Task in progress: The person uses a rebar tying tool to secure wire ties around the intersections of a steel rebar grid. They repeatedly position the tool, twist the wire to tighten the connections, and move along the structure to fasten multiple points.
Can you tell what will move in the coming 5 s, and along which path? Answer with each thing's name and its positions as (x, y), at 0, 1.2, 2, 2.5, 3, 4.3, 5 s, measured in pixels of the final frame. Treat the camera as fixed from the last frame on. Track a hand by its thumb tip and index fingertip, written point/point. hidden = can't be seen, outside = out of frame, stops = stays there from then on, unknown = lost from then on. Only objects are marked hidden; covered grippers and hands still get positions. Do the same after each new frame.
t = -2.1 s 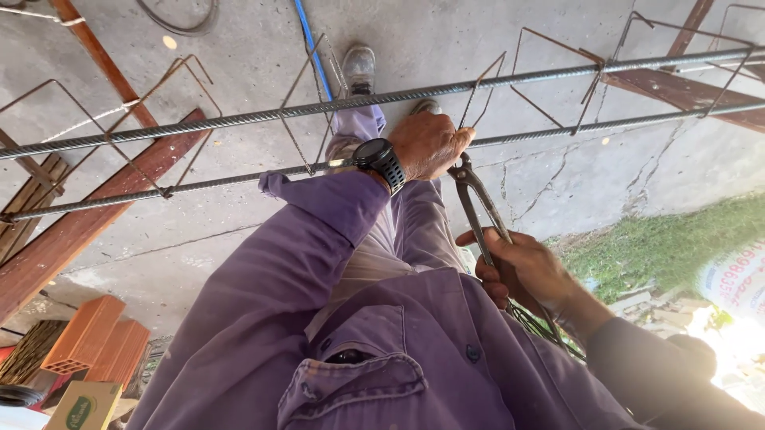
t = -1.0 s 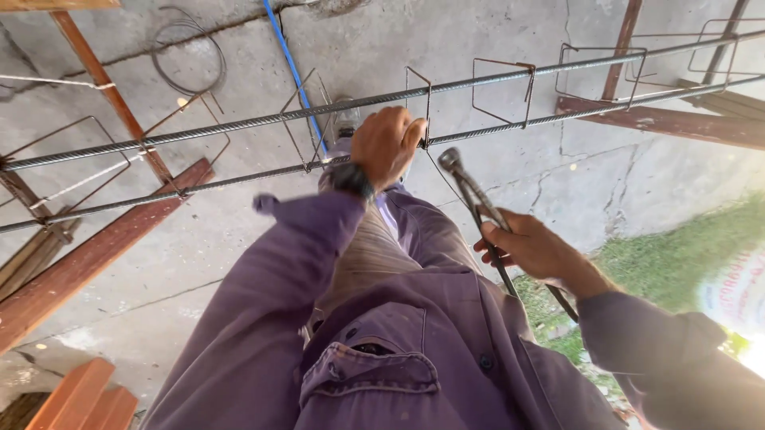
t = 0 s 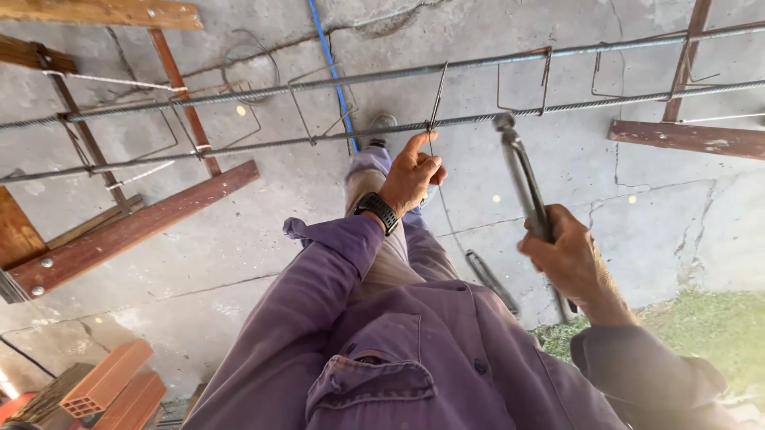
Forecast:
long steel tying pincers: (530, 197) (467, 192) (468, 187) (497, 173) (493, 165) (436, 216) (440, 202)
hank of dark tie wire: (491, 281) (485, 271) (489, 274) (488, 256) (497, 247) (612, 158) (564, 137)
left hand: (439, 158)/(438, 136) (437, 161)/(433, 132) (439, 159)/(439, 132) (436, 132)/(442, 150) (437, 91)/(445, 142) (456, 140)/(447, 144) (463, 143)/(457, 150)
right hand: (522, 242)/(526, 225) (476, 226)/(478, 197) (471, 226)/(478, 202) (514, 207)/(516, 197) (516, 194)/(517, 182) (418, 237)/(414, 231) (426, 235)/(416, 232)

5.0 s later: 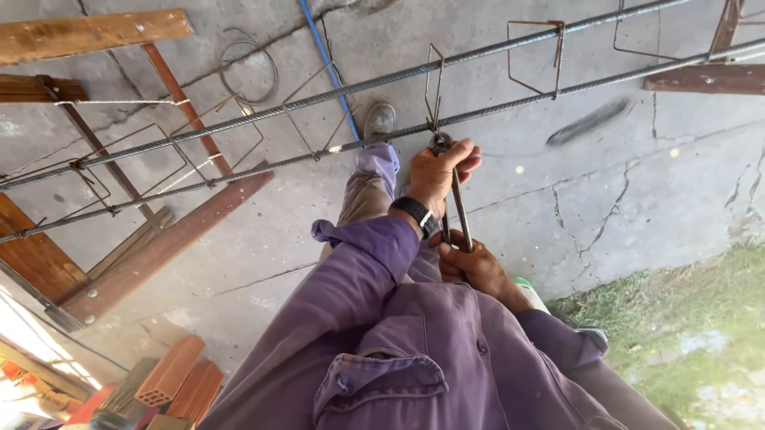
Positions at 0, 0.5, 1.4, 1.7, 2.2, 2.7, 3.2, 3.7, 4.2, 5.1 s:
long steel tying pincers: (454, 205) (465, 210) (485, 196) (481, 202) (470, 204) (465, 203) (464, 200) stops
hank of dark tie wire: (589, 122) (527, 198) (471, 235) (479, 229) (494, 220) (500, 205) (502, 208) (499, 198) (498, 187) (523, 197)
left hand: (474, 140)/(468, 146) (464, 140)/(464, 152) (468, 147)/(467, 162) (468, 146)/(465, 155) (480, 145)/(474, 148) (483, 149)/(486, 143) (481, 151)/(491, 136) (479, 158)/(489, 134) (479, 162)/(481, 139) (481, 153)/(491, 137)
right hand: (442, 243)/(432, 240) (469, 233)/(452, 252) (497, 244)/(513, 234) (501, 249)/(512, 238) (479, 262)/(488, 266) (465, 260)/(476, 258) (466, 261)/(475, 257) (477, 263)/(478, 240) (473, 262)/(477, 245) (471, 257)/(485, 232)

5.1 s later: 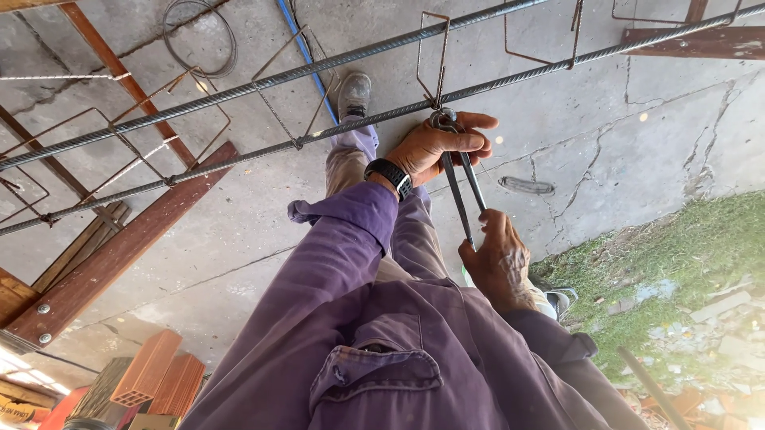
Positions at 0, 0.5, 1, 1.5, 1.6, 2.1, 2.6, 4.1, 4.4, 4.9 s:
long steel tying pincers: (465, 185) (469, 184) (469, 186) (460, 199) (459, 200) (468, 195) (469, 197) (485, 195) (490, 199) (484, 183)
hank of dark tie wire: (527, 186) (541, 187) (523, 182) (520, 187) (520, 189) (517, 194) (499, 185) hidden hidden (473, 249)
left hand: (483, 141)/(492, 121) (485, 121)/(486, 125) (483, 126)/(481, 128) (454, 140)/(463, 141) (455, 140)/(461, 139) (461, 144)/(474, 135) (459, 139)/(475, 134) (491, 141)/(501, 142) (490, 117)/(479, 155) (488, 130)/(483, 148)
right hand: (469, 246)/(483, 220) (474, 236)/(497, 202) (468, 226)/(490, 202) (468, 242)/(450, 234) (464, 241)/(454, 232) (477, 237)/(482, 207) (483, 237)/(466, 217) (502, 219)/(495, 257) (507, 220)/(499, 261) (499, 216)/(503, 240)

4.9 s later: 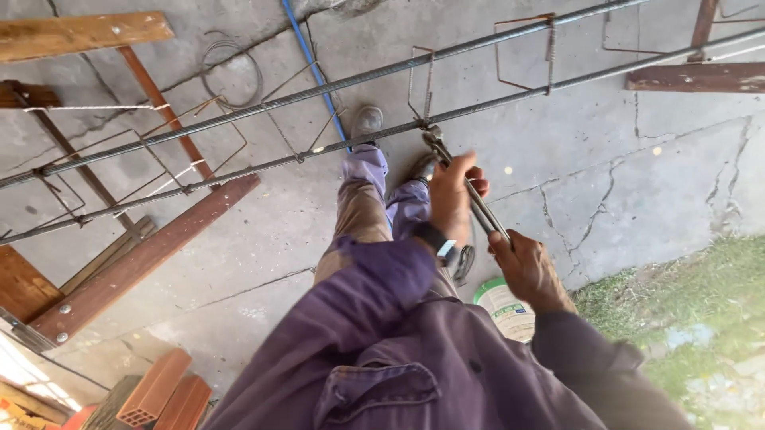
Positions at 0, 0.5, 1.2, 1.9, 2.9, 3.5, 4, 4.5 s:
long steel tying pincers: (476, 201) (470, 210) (478, 202) (477, 209) (463, 205) (459, 203) (458, 204) (460, 217)
hank of dark tie wire: (464, 263) (467, 288) hidden hidden hidden hidden hidden hidden
left hand: (475, 149)/(472, 167) (476, 159)/(464, 190) (477, 143)/(474, 171) (471, 133)/(467, 166) (463, 179)/(467, 177) (472, 151)/(461, 192) (461, 162)/(459, 184) (469, 185)/(455, 199)
right hand: (492, 233)/(497, 259) (490, 232)/(476, 275) (484, 265)/(503, 229) (479, 260)/(500, 233) (467, 253)/(467, 248) (459, 258)/(476, 241) (441, 262)/(452, 269) (453, 253)/(447, 274)

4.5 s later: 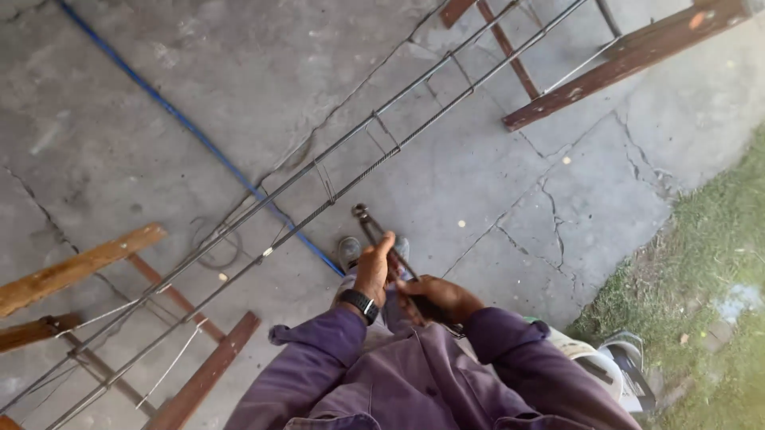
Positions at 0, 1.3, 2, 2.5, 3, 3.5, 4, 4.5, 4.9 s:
long steel tying pincers: (394, 260) (526, 173) (466, 163) (440, 154) (438, 151) (437, 150) (440, 148) (442, 149) (444, 141)
left hand: (392, 236)/(391, 252) (403, 212)/(409, 209) (442, 213)/(442, 206) (424, 204)/(429, 201) (399, 186)/(399, 181) (404, 154)/(404, 146) (410, 152)/(411, 152) (408, 152)/(405, 147) (412, 149)/(406, 146)
right hand: (395, 286)/(401, 306) (499, 140)/(503, 141) (443, 139)/(443, 150) (410, 151)/(414, 151) (405, 149)/(410, 139) (407, 147)/(410, 139) (406, 143)/(406, 137) (410, 151)/(411, 146) (417, 150)/(419, 143)

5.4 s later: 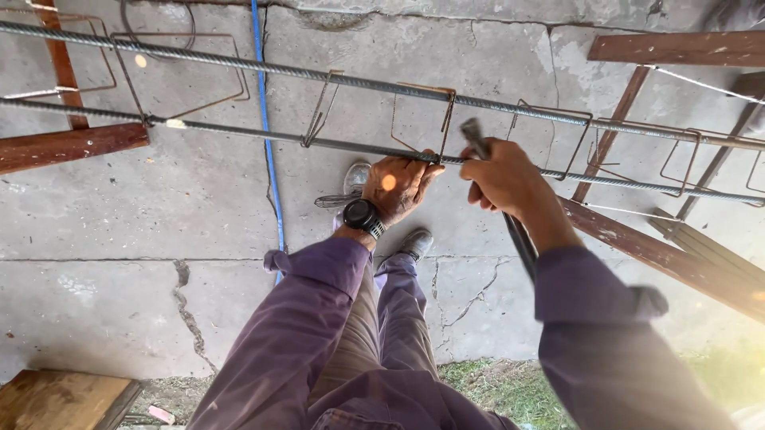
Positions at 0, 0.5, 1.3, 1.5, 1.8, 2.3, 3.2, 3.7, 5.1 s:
long steel tying pincers: (504, 201) (493, 209) (459, 196) (454, 203) (458, 207) (469, 202) (460, 204) (467, 203) (448, 264)
hank of dark tie wire: (337, 201) (333, 203) (346, 197) (344, 197) (342, 197) (364, 212) (402, 237) (429, 270) (395, 260)
left hand: (440, 166)/(431, 154) (435, 163)/(429, 153) (442, 157)/(437, 142) (443, 159)/(438, 143) (439, 158)/(434, 144) (431, 176)/(433, 157) (442, 174)/(434, 171) (435, 184)/(446, 170) (433, 192)/(432, 171)
right hand: (459, 176)/(462, 163) (448, 172)/(452, 175) (466, 139)/(448, 129) (472, 131)/(450, 136) (456, 135)/(449, 139) (434, 161)/(443, 157) (438, 158)/(440, 154) (437, 159)/(440, 151) (448, 297)/(443, 265)

